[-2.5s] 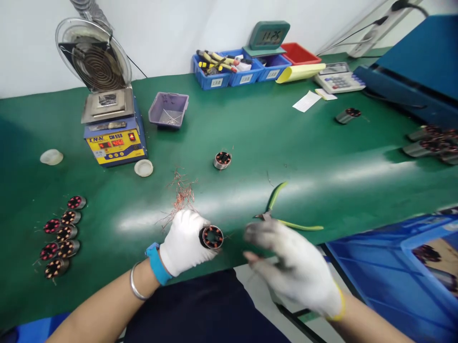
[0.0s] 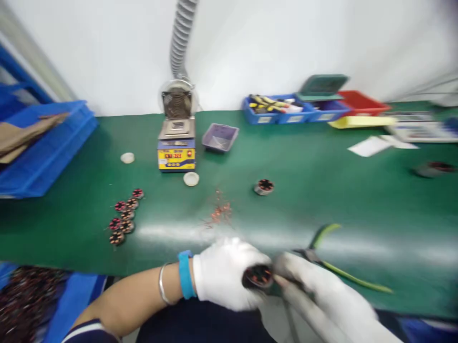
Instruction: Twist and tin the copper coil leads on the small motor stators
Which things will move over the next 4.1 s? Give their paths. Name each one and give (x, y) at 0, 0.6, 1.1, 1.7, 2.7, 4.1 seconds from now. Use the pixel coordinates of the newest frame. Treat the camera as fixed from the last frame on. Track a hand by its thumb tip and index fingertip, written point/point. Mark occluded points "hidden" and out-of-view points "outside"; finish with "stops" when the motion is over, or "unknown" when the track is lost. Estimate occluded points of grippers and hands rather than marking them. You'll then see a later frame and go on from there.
small copper-wound motor stator: (258, 277) (252, 256) (250, 257) (255, 259) (269, 287) (252, 269)
left hand: (266, 298)/(260, 277) (263, 284)/(252, 227) (247, 264)/(258, 224) (263, 272)/(248, 227) (264, 302)/(262, 304) (251, 273)/(259, 257)
right hand: (278, 274)/(285, 287) (301, 271)/(289, 253) (272, 266)/(264, 244) (278, 268)/(273, 274) (280, 281)/(286, 295) (288, 269)/(272, 270)

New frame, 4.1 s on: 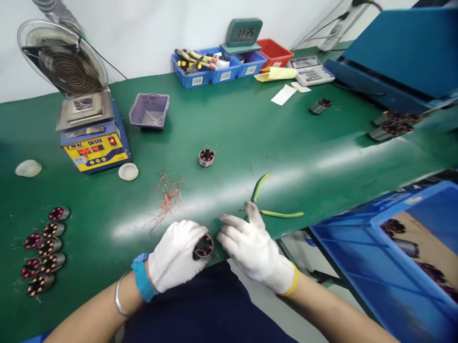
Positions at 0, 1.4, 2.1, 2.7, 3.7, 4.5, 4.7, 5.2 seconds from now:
small copper-wound motor stator: (203, 248) (204, 243) (206, 230) (204, 232) (211, 238) (216, 240) (217, 241) (215, 244)
left hand: (204, 251)/(208, 233) (207, 246)/(199, 241) (189, 243)/(205, 220) (205, 237)/(211, 221) (210, 244)/(215, 228) (221, 245)/(220, 235) (221, 244)/(220, 236) (215, 247)/(222, 235)
right hand: (231, 234)/(220, 239) (243, 215)/(236, 221) (214, 250)/(215, 220) (222, 235)/(216, 233) (240, 238)/(247, 234) (241, 246)/(236, 243) (242, 243)/(233, 229) (238, 243)/(232, 221)

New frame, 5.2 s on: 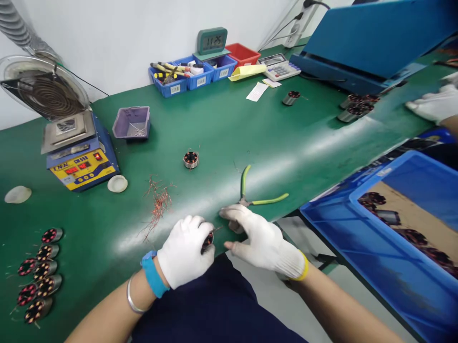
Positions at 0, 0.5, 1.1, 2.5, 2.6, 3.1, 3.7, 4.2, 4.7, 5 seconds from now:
small copper-wound motor stator: (207, 242) (207, 240) (206, 240) (202, 242) (202, 242) (212, 251) (219, 263) (211, 261) (204, 254) (191, 243)
left hand: (207, 245)/(212, 233) (210, 246)/(214, 233) (206, 246)/(212, 235) (201, 248)/(205, 233) (203, 246)/(205, 231) (209, 248)/(214, 238) (213, 260)/(217, 246) (217, 265)/(217, 249) (208, 256)/(209, 247) (194, 247)/(192, 236)
right hand: (228, 238)/(220, 218) (226, 263)/(224, 264) (218, 229)/(223, 238) (214, 242)/(205, 228) (214, 242)/(208, 232) (226, 250)/(234, 257) (229, 260)/(243, 269) (219, 258)/(232, 261) (227, 245)/(215, 247) (262, 208)/(258, 200)

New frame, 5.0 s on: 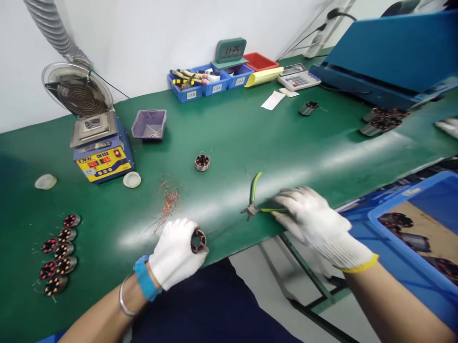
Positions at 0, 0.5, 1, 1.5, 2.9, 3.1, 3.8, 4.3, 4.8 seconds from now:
small copper-wound motor stator: (198, 241) (204, 232) (200, 226) (201, 224) (203, 224) (202, 225) (188, 235) (189, 234) (193, 237)
green-handled cutting pliers: (259, 204) (250, 218) (262, 215) (262, 203) hidden (235, 241) (245, 229) (239, 206) (241, 206)
left hand: (201, 246)/(200, 235) (205, 230)/(207, 235) (205, 221)/(203, 230) (204, 220)/(204, 229) (205, 221)/(205, 228) (205, 220)/(205, 229) (187, 237)/(187, 209) (195, 235)/(185, 227) (194, 239)/(189, 233)
right hand: (273, 215)/(268, 207) (260, 238)/(249, 195) (283, 226)/(255, 199) (270, 205)/(257, 196) unknown

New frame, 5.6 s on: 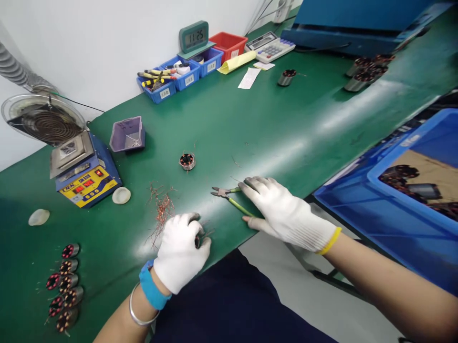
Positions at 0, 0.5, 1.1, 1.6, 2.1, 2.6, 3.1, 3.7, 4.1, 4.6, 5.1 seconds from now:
small copper-wound motor stator: (198, 239) (198, 243) (197, 237) (199, 234) (193, 231) (193, 229) (193, 229) (182, 246) (195, 242) (339, 87) (339, 87)
green-handled cutting pliers: (235, 196) (235, 192) (235, 191) (244, 194) (242, 255) (228, 244) (225, 240) (229, 210) (233, 211) stops
left hand: (202, 237)/(202, 236) (196, 238)/(200, 240) (196, 233)/(199, 236) (196, 230)/(198, 231) (196, 228)/(195, 222) (195, 229)/(196, 221) (194, 230)/(197, 223) (180, 226)/(169, 208) (159, 211)/(148, 205) (180, 217)/(172, 208) (184, 221)/(179, 211)
right hand: (243, 217)/(239, 187) (205, 243)/(202, 237) (247, 216)/(237, 179) (255, 193)/(241, 179) (251, 275)/(219, 244) (228, 263)/(210, 246) (231, 254)/(209, 239) (227, 220)/(220, 197) (193, 250)/(197, 237) (254, 157)/(260, 134) (186, 176)/(181, 164)

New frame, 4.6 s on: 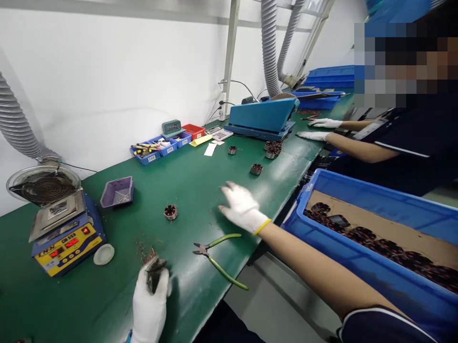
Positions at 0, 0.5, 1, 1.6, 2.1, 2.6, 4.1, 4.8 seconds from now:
small copper-wound motor stator: (170, 212) (168, 212) (164, 230) (179, 281) (184, 281) (185, 283) (176, 288) (189, 291)
left hand: (167, 267)/(158, 259) (170, 272)/(165, 263) (163, 275)/(158, 262) (180, 288)/(182, 282) (173, 276)/(177, 281) (186, 285)/(191, 288) (181, 294)/(167, 263) (196, 295)/(192, 278)
right hand: (222, 206)/(222, 189) (171, 225)/(167, 215) (168, 235)/(158, 225) (212, 259)/(206, 237) (183, 291)/(181, 272) (186, 289)/(181, 273) (185, 279)/(163, 263) (216, 270)/(212, 273)

